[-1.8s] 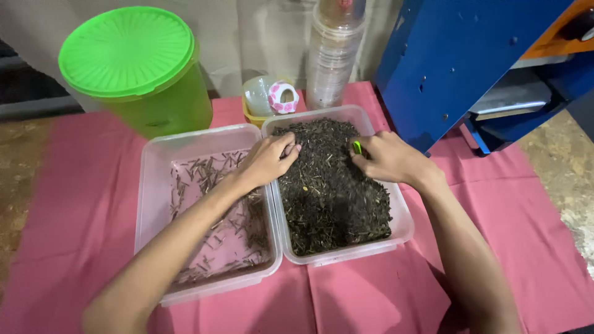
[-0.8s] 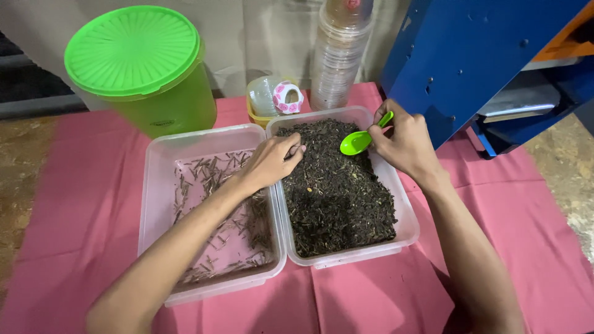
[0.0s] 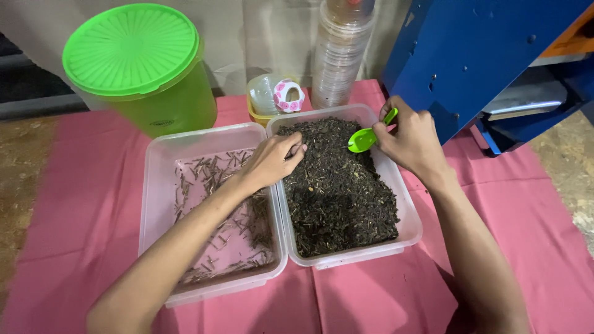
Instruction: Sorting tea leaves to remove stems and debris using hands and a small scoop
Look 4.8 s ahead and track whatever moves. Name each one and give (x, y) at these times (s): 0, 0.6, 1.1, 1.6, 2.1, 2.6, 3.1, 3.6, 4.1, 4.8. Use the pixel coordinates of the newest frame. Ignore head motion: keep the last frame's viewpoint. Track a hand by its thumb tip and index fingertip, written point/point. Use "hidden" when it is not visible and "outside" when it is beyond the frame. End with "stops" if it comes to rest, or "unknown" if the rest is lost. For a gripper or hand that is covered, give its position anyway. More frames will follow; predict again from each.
small green plastic scoop: (368, 136) (366, 136) (362, 136) (294, 138) (223, 186) (305, 130) (357, 125) (360, 140) (344, 138) (315, 119)
left hand: (306, 151)/(293, 156) (305, 152)/(293, 156) (308, 153)/(299, 155) (267, 165)/(260, 163) (216, 206)/(218, 196) (270, 164)/(271, 157) (298, 161)/(298, 155) (312, 152)/(313, 148) (305, 146)/(309, 141) (294, 146)/(296, 152)
right hand: (380, 127)/(383, 121) (381, 126)/(377, 122) (370, 125)/(363, 122) (301, 131)/(290, 131) (231, 174)/(227, 176) (314, 120)/(312, 120) (364, 114)/(363, 116) (353, 145)/(351, 139) (367, 151)/(352, 147) (335, 122)/(324, 120)

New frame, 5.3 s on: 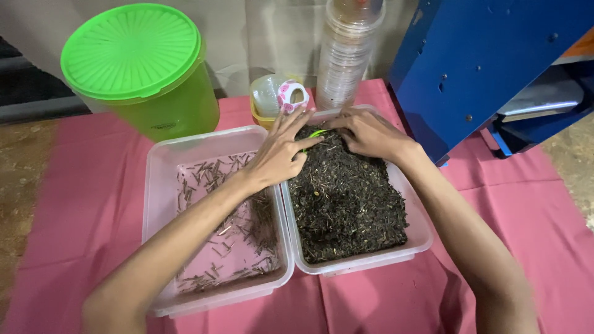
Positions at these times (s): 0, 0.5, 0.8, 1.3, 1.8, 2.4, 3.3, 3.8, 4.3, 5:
small green plastic scoop: (318, 133) (338, 132) (355, 138) (384, 142) (400, 141) (326, 150) (356, 145) (384, 138) (391, 141) (385, 141)
left hand: (300, 154)/(319, 141) (295, 151)/(313, 124) (300, 150)/(315, 134) (319, 151)/(328, 135) (346, 179)/(351, 173) (291, 166)/(290, 167) (320, 180)/(318, 169) (328, 168)/(328, 164) (341, 148)/(351, 143) (345, 154)/(355, 153)
right hand: (338, 134)/(330, 134) (358, 136)/(350, 135) (384, 138)/(368, 135) (407, 140)/(400, 133) (415, 127)/(414, 134) (331, 130)/(337, 134) (364, 118)/(366, 132) (394, 109)/(397, 125) (401, 119)/(406, 129) (397, 135)/(395, 127)

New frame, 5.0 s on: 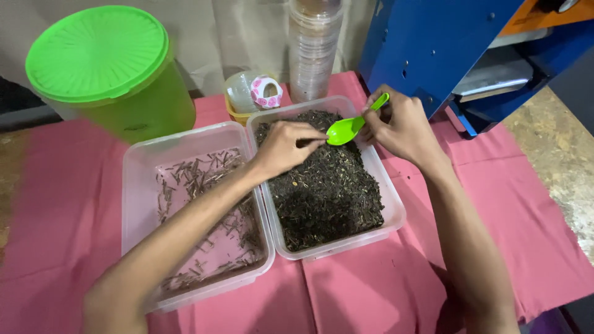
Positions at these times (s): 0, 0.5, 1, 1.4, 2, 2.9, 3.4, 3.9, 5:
small green plastic scoop: (353, 125) (329, 133) (239, 150) (271, 139) (349, 130) (336, 145) (337, 107) (338, 117) (356, 131)
left hand: (318, 142)/(328, 140) (304, 151)/(305, 147) (219, 180)/(215, 176) (239, 169)/(242, 156) (298, 149)/(298, 144) (283, 145)/(295, 137) (282, 144)/(289, 132) (275, 144)/(299, 136) (285, 145)/(295, 140)
right hand: (363, 119)/(361, 111) (344, 122)/(336, 121) (248, 136)/(240, 129) (279, 132)/(283, 127) (360, 122)/(360, 122) (335, 137)/(345, 137) (346, 114)/(341, 111) (341, 122)/(337, 117) (362, 123)/(364, 119)

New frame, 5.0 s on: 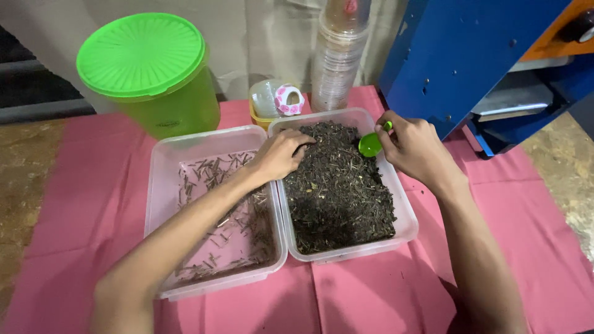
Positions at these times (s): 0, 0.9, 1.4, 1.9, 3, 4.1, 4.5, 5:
small green plastic scoop: (373, 141) (368, 140) (367, 136) (365, 136) (362, 136) (331, 138) (260, 180) (303, 165)
left hand: (303, 149)/(313, 146) (304, 149)/(310, 146) (303, 150)/(307, 149) (305, 149)/(309, 148) (304, 160)/(331, 145) (299, 154)/(303, 152) (245, 206)/(245, 202) (289, 174)/(285, 171)
right hand: (380, 133)/(382, 129) (380, 128)/(378, 124) (380, 124)/(376, 119) (382, 123)/(375, 119) (371, 124)/(364, 121) (344, 122)/(335, 117) (269, 169)/(263, 164) (313, 159)/(307, 150)

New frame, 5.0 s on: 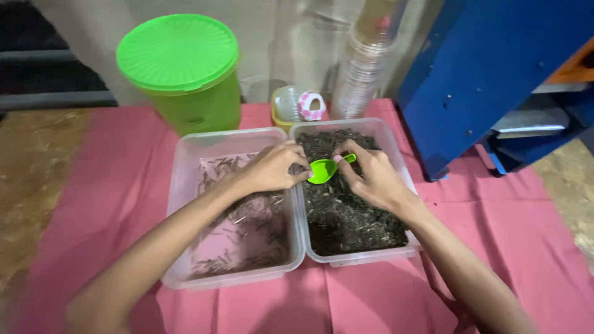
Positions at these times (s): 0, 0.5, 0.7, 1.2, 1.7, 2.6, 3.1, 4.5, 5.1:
small green plastic scoop: (328, 168) (372, 153) (385, 146) (377, 138) (377, 157) (372, 193) (373, 180) (272, 168) (355, 153)
left hand: (309, 176)/(305, 174) (345, 166)/(342, 165) (345, 156)/(344, 157) (333, 157)/(330, 157) (331, 159)/(340, 148) (330, 162)/(340, 146) (332, 162)/(339, 159) (250, 177)/(251, 179) (309, 160)/(313, 158)
right hand: (338, 162)/(332, 154) (386, 150)/(383, 145) (399, 145)/(395, 140) (383, 147)/(375, 140) (390, 171)/(385, 170) (379, 205)/(379, 190) (383, 190)/(374, 169) (288, 167)/(297, 163) (363, 156)/(364, 148)

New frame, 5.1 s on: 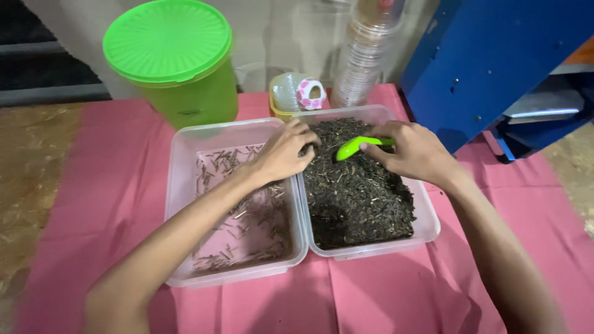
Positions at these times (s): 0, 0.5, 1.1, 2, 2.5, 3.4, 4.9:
small green plastic scoop: (357, 144) (379, 154) (388, 139) (297, 163) (330, 137) (360, 149) (386, 119)
left hand: (309, 152)/(314, 149) (324, 150)/(327, 141) (337, 146)/(339, 138) (277, 169)/(272, 169) (293, 153)/(291, 159) (306, 149)/(312, 146) (334, 153)/(335, 150)
right hand: (366, 147)/(367, 138) (384, 161)/(378, 146) (407, 140)/(409, 136) (313, 164)/(310, 158) (335, 134)/(343, 132) (373, 147)/(372, 148) (397, 131)/(388, 116)

